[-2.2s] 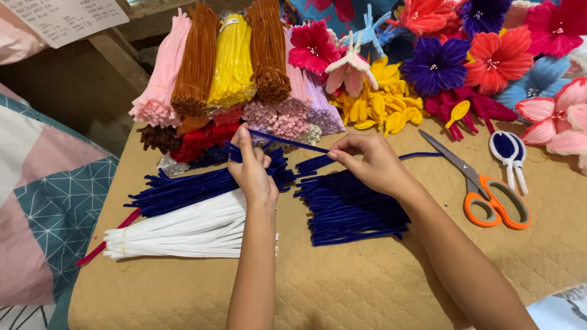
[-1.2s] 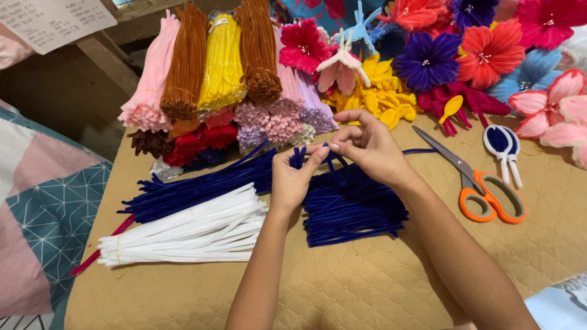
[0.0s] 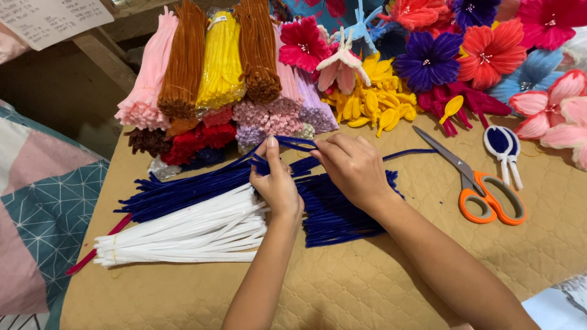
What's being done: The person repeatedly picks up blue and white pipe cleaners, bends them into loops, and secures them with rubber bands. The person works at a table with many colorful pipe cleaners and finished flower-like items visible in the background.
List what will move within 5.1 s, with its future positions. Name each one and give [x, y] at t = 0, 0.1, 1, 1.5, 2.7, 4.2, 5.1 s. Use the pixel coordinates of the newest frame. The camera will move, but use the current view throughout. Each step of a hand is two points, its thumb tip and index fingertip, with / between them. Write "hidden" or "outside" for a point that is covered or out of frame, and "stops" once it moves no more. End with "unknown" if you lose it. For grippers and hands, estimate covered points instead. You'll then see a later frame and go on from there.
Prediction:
dark blue pipe cleaner: [297, 144] [295, 146] [316, 132] [314, 136] [312, 131] [317, 136] [323, 143]
bunch of folded blue pipe cleaners: [260, 164] [259, 164] [295, 156] [278, 155] [289, 144] [293, 142] [317, 146]
left hand: [273, 140]/[274, 141] [271, 140]/[272, 140] [323, 142]/[320, 147] [275, 132]/[280, 106] [309, 137]/[305, 137] [318, 143]/[313, 142] [328, 159]/[326, 165]
right hand: [315, 149]/[315, 144] [316, 152]/[313, 151] [324, 148]/[320, 143] [323, 152]/[319, 151] [322, 147]/[322, 144] [324, 159]/[322, 155] [329, 167]/[326, 168]

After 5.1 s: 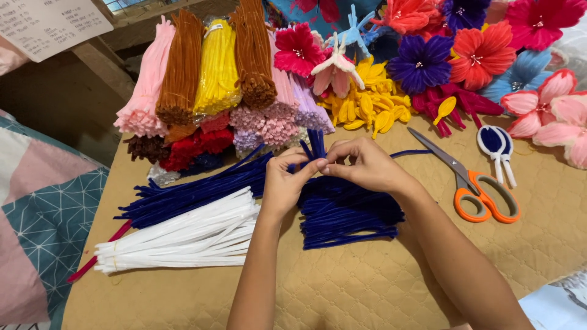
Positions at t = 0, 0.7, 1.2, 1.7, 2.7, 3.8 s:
dark blue pipe cleaner: [317, 147] [280, 144] [308, 132] [307, 135] [303, 132] [308, 143]
bunch of folded blue pipe cleaners: [312, 150] [270, 141] [300, 140] [299, 140] [275, 142] [265, 164]
left hand: [323, 162]/[321, 168] [285, 135]/[279, 166] [321, 144]/[317, 146] [317, 147]/[315, 151] [294, 140]/[290, 142] [255, 158]/[254, 153]
right hand: [324, 170]/[321, 172] [301, 181]/[299, 180] [321, 145]/[319, 146] [319, 150]/[317, 147] [315, 149]/[315, 148] [323, 154]/[325, 154]

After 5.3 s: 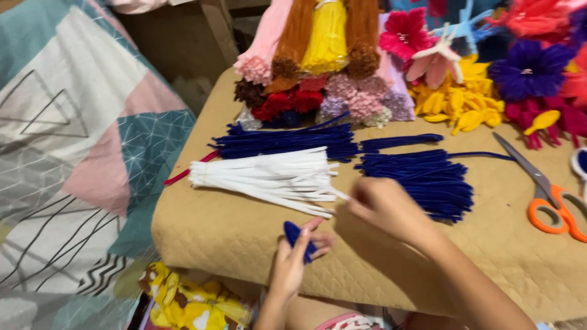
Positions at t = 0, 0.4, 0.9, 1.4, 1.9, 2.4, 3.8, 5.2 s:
bunch of folded blue pipe cleaners: [299, 240] [359, 202] [330, 203] [358, 221] [385, 229] [361, 221] [380, 231] [371, 249]
white pipe cleaner: [338, 192] [383, 205] [390, 223] [416, 244] [405, 236] [389, 225] [396, 234] [446, 313]
left hand: [306, 230]/[319, 220] [367, 192]/[369, 174] [334, 191]/[346, 179] [370, 209]/[381, 200] [403, 220]/[413, 208] [373, 210]/[385, 203] [401, 227]/[419, 226] [390, 247]/[405, 248]
right hand: [353, 202]/[358, 208] [436, 245]/[425, 246] [443, 252]/[438, 260] [469, 214]/[464, 209] [410, 226]/[404, 223] [402, 253]/[418, 223] [399, 260]/[395, 262] [409, 284]/[415, 299]

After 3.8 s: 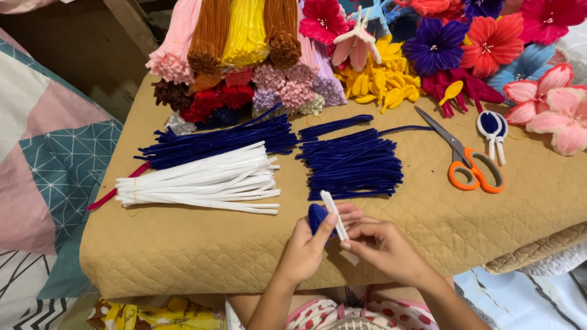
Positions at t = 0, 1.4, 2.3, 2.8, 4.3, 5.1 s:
bunch of folded blue pipe cleaners: [318, 220] [316, 238] [330, 251] [338, 257] [336, 260] [315, 153]
white pipe cleaner: [336, 220] [386, 286] [355, 273] [358, 278] [347, 259] [335, 149]
left hand: [336, 214]/[354, 209] [332, 233]/[349, 231] [345, 257]/[339, 268] [353, 260]/[358, 265] [343, 269]/[344, 284] [328, 154]/[328, 147]
right hand: [342, 244]/[340, 247] [352, 266]/[359, 278] [343, 240]/[336, 240] [342, 235]/[335, 240] [348, 258]/[346, 259] [335, 149]/[341, 145]

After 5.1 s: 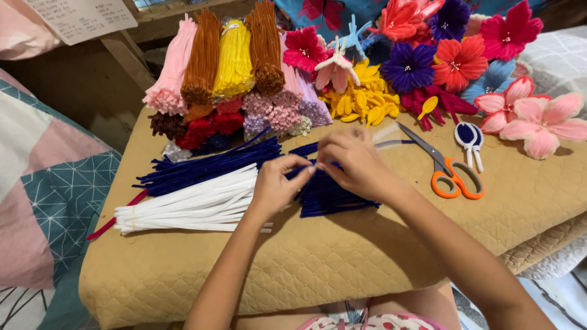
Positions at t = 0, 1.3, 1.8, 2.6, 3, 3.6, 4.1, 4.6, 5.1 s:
bunch of folded blue pipe cleaners: [301, 171] [301, 223] [299, 207] [296, 181] [305, 190] [320, 206] [316, 198] [308, 178] [307, 138]
white pipe cleaner: [319, 165] [322, 204] [326, 183] [306, 155] [312, 172] [307, 198] [309, 189] [303, 173] [301, 131]
left hand: [313, 170]/[313, 164] [314, 204]/[314, 203] [323, 185]/[320, 187] [312, 172]/[311, 170] [301, 176]/[307, 153] [336, 209]/[346, 211] [329, 202]/[325, 226] [320, 184]/[328, 177] [326, 148]/[336, 140]
right hand: [319, 166]/[324, 161] [323, 199]/[318, 197] [330, 178]/[329, 186] [317, 164]/[317, 166] [315, 173]/[323, 172] [310, 186]/[313, 186] [326, 181]/[317, 183] [312, 180]/[307, 169] [319, 129]/[311, 122]

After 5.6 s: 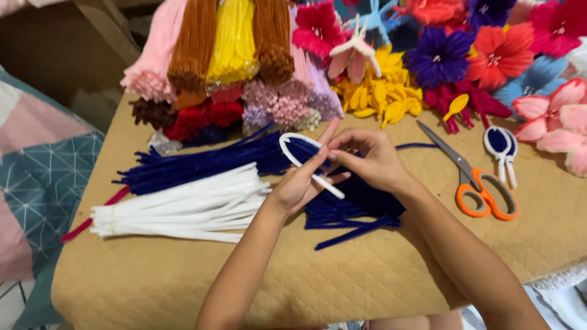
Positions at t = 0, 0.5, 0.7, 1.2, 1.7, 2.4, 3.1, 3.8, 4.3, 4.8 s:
bunch of folded blue pipe cleaners: [305, 154] [304, 160] [307, 161] [331, 174] [326, 174] [297, 161] [292, 158] [293, 161] [315, 157] [316, 222]
white pipe cleaner: [297, 152] [297, 158] [300, 158] [327, 166] [320, 166] [291, 159] [284, 157] [286, 160] [309, 157] [321, 227]
left hand: [327, 146]/[332, 120] [326, 147]/[334, 119] [330, 150]/[334, 122] [348, 184]/[358, 187] [352, 181]/[363, 176] [320, 149]/[331, 121] [310, 141]/[312, 111] [317, 150]/[332, 122] [308, 149]/[328, 144] [328, 219]/[329, 222]
right hand: [330, 156]/[329, 145] [332, 159]/[329, 150] [330, 167]/[329, 158] [346, 162]/[346, 165] [337, 170]/[334, 167] [327, 154]/[328, 146] [317, 172]/[317, 140] [326, 165]/[322, 157] [347, 158]/[344, 153] [348, 204]/[340, 204]

